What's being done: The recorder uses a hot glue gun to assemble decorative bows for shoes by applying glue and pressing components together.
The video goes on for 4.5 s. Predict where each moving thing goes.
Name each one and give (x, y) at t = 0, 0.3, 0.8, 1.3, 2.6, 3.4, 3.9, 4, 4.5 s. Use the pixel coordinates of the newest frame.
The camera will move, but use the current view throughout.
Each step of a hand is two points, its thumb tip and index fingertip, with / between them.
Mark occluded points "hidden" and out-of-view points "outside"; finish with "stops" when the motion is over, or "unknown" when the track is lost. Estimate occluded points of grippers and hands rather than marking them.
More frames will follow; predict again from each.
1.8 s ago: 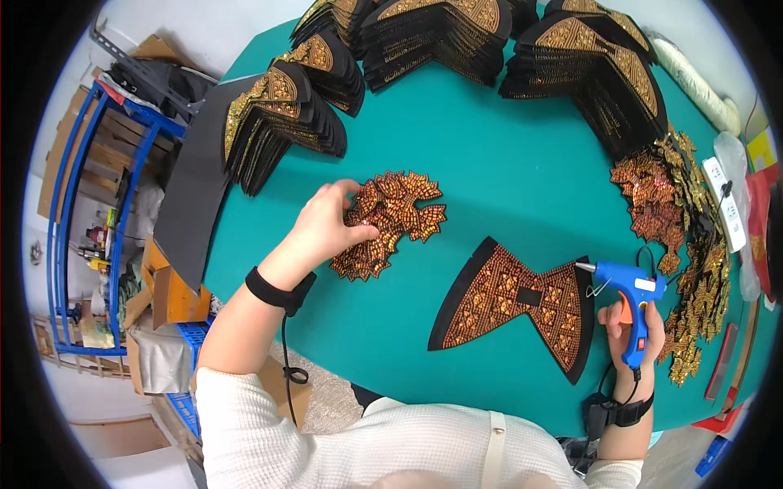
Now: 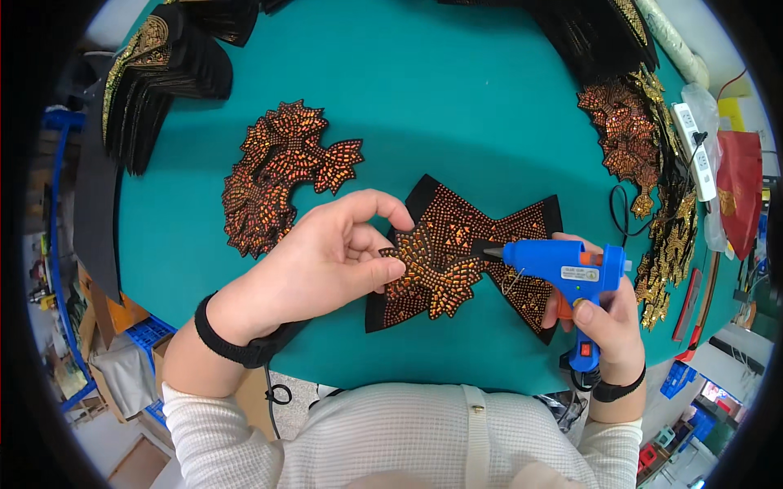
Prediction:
blue hot glue gun: (573, 276) (573, 274) (564, 273) (564, 277) (588, 275) (604, 247) stops
small jagged orange rhinestone bow: (431, 271) (395, 279) (383, 267) (375, 275) (401, 270) (482, 249) stops
left hand: (398, 272)/(405, 230) (390, 273)/(417, 240) (385, 269)/(407, 207) (356, 293)/(352, 245) (368, 259)/(377, 236) (464, 238)/(466, 218) (462, 251)/(481, 223) (457, 278)/(486, 245) (455, 310)/(479, 255)
right hand: (574, 312)/(559, 241) (578, 308)/(559, 239) (566, 307)/(553, 239) (564, 312)/(554, 242) (597, 306)/(580, 242) (635, 253)/(586, 246) (632, 258)/(583, 236) (633, 258)/(583, 233) (636, 259)/(583, 223)

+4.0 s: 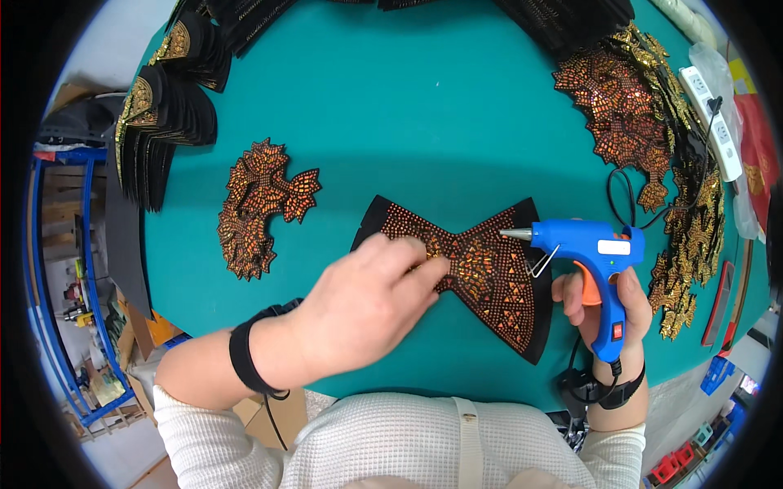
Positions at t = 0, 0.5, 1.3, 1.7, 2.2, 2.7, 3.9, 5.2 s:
left hand: (423, 295)/(445, 262) (427, 326)/(447, 271) (434, 332)/(449, 273) (404, 315)/(426, 268) (418, 309)/(456, 275) (417, 306)/(455, 276) (419, 311)/(446, 268) (412, 306)/(423, 265)
right hand: (629, 267)/(571, 238) (632, 269)/(574, 226) (629, 269)/(571, 230) (635, 268)/(570, 253) (630, 271)/(569, 254) (630, 271)/(568, 253) (633, 269)/(572, 244) (625, 271)/(565, 252)

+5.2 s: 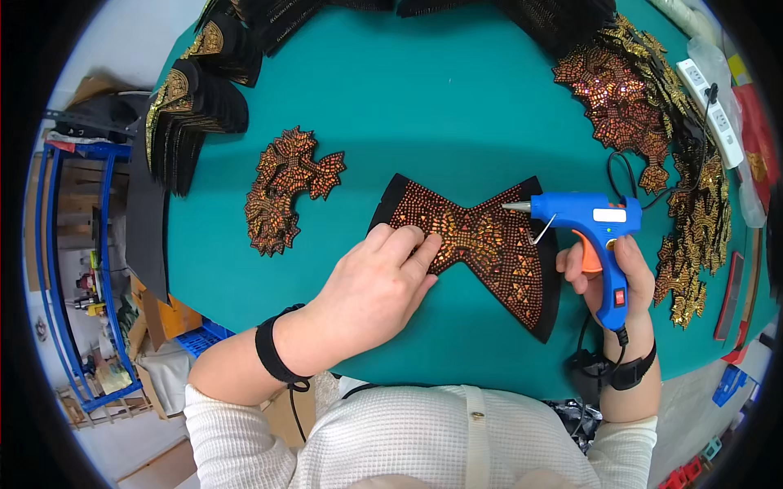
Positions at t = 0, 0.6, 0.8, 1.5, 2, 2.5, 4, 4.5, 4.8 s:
blue hot glue gun: (596, 226) (593, 227) (593, 227) (595, 226) (593, 225) (603, 222) (611, 198) hidden hidden
large black bow with orange rhinestones: (465, 233) (465, 233) (465, 233) (465, 233) (467, 237) (455, 241) (168, 107) (158, 100) (158, 100)
small jagged orange rhinestone bow: (465, 237) (465, 237) (465, 237) (465, 237) (467, 240) (458, 241) (170, 106) hidden hidden
left hand: (425, 280)/(436, 239) (437, 278)/(447, 237) (441, 278)/(453, 240) (444, 277)/(457, 241) (403, 248)/(395, 184) (375, 248)/(369, 210) (150, 130)/(144, 127) (205, 106)/(212, 53) (241, 80)/(252, 66)
right hand: (625, 238)/(569, 228) (627, 243)/(568, 231) (627, 241)/(568, 229) (625, 242)/(568, 231) (619, 232)/(572, 230) (636, 224)/(593, 225) (613, 188)/(583, 177) (469, 114)/(446, 125) (441, 118)/(421, 131)

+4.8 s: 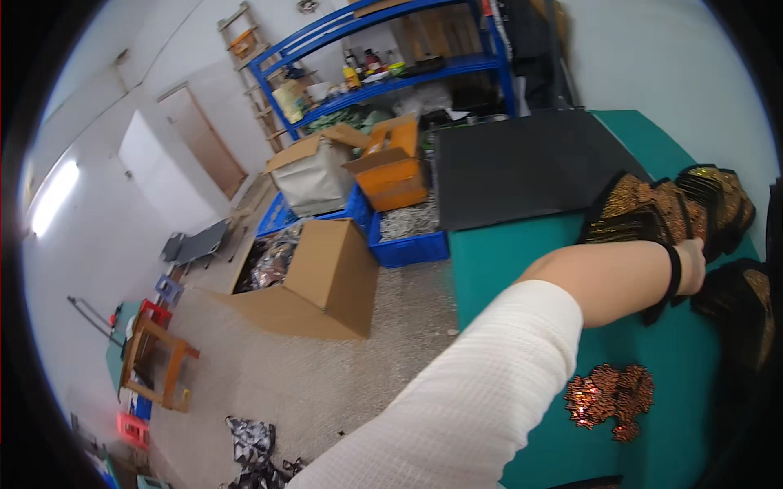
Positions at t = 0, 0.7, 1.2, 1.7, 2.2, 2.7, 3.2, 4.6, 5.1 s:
small jagged orange rhinestone bow: hidden hidden hidden hidden (630, 380) (610, 460) outside outside outside
left hand: (675, 286)/(682, 285) (674, 288)/(681, 291) (597, 399)/(619, 373) (584, 386)/(612, 367) (628, 385)/(645, 366) (616, 443)/(644, 432) (564, 483)/(587, 481) (568, 483)/(582, 481) outside
right hand: (651, 448)/(639, 437) outside unknown

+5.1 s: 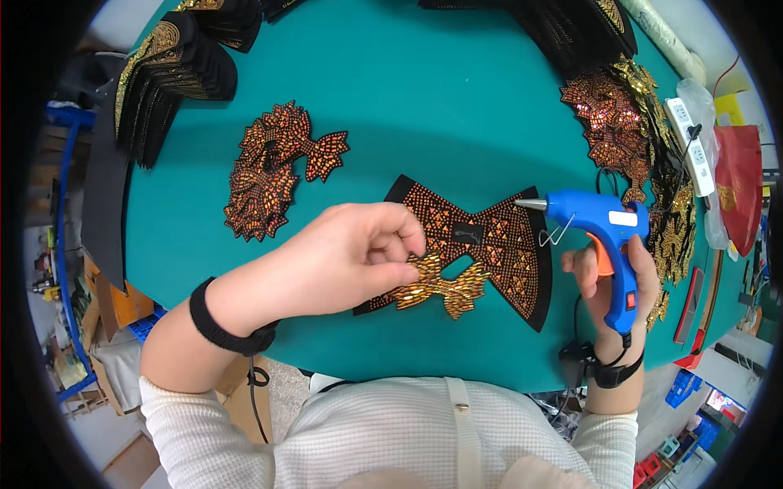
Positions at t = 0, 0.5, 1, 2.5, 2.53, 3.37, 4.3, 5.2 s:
blue hot glue gun: (604, 229) (581, 229) (579, 231) (580, 233) (581, 232) (581, 231) hidden (578, 231)
small jagged orange rhinestone bow: (440, 285) (462, 244) (462, 235) (463, 233) stops
left hand: (408, 275)/(410, 258) (442, 233)/(433, 219) (442, 226)/(430, 214) (438, 299)/(461, 240) (439, 299)/(462, 241) (426, 282)/(455, 232) (419, 256)/(466, 232) (383, 243)/(374, 186)
right hand: (636, 237)/(584, 230) (613, 234)/(563, 239) (611, 234)/(561, 238) (613, 242)/(561, 223) (613, 242)/(560, 224) (612, 234)/(561, 233) unknown

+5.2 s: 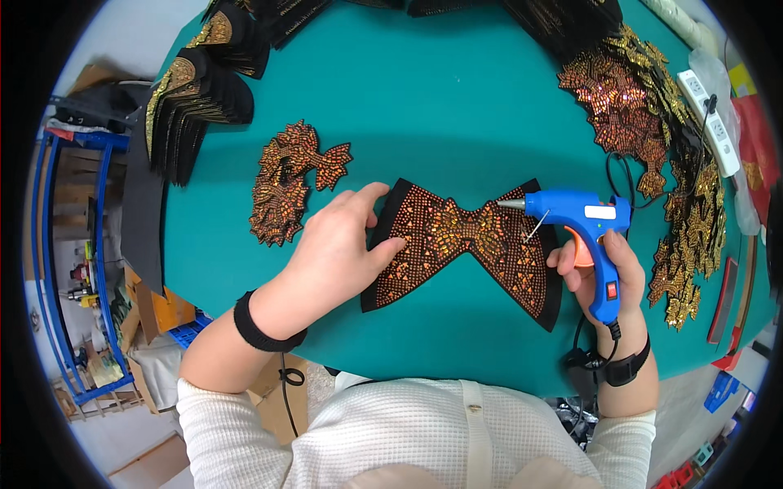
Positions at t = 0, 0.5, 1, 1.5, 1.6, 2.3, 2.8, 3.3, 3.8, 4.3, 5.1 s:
blue hot glue gun: (586, 222) (588, 223) (604, 212) (604, 204) (605, 204) (598, 208) (599, 208) (603, 210) (614, 215) (621, 215) (611, 213)
large black bow with orange rhinestones: (469, 230) (471, 230) (459, 232) (198, 133) (153, 109) (167, 89) (162, 92) (157, 86) (131, 33) (121, 50) (187, 32)
small jagged orange rhinestone bow: (469, 227) (470, 228) (458, 229) (196, 131) (152, 107) (166, 87) (161, 91) (156, 84) (130, 32) (121, 49) (187, 30)
bunch of black rhinestone bows: hidden hidden hidden hidden hidden (186, 89) (186, 89) (183, 82) (160, 28) (154, 41) (212, 37)
left hand: (393, 243)/(383, 190) (411, 241)/(400, 180) (394, 232)/(389, 192) (178, 145)/(184, 124) (140, 124)/(146, 107) (156, 114)/(164, 115) (160, 116)/(164, 121) (150, 109)/(155, 100) (125, 59)/(134, 51) (115, 75)/(125, 65) (174, 43)/(182, 41)
right hand: (615, 231)/(565, 236) (616, 228)/(568, 238) (639, 216)/(601, 220) (636, 208)/(606, 206) (637, 207)/(607, 203) (613, 205)/(582, 184) (624, 213)/(587, 188) (628, 206)/(593, 194) (644, 216)/(614, 210) (650, 221)/(621, 204) (624, 209)/(596, 196)

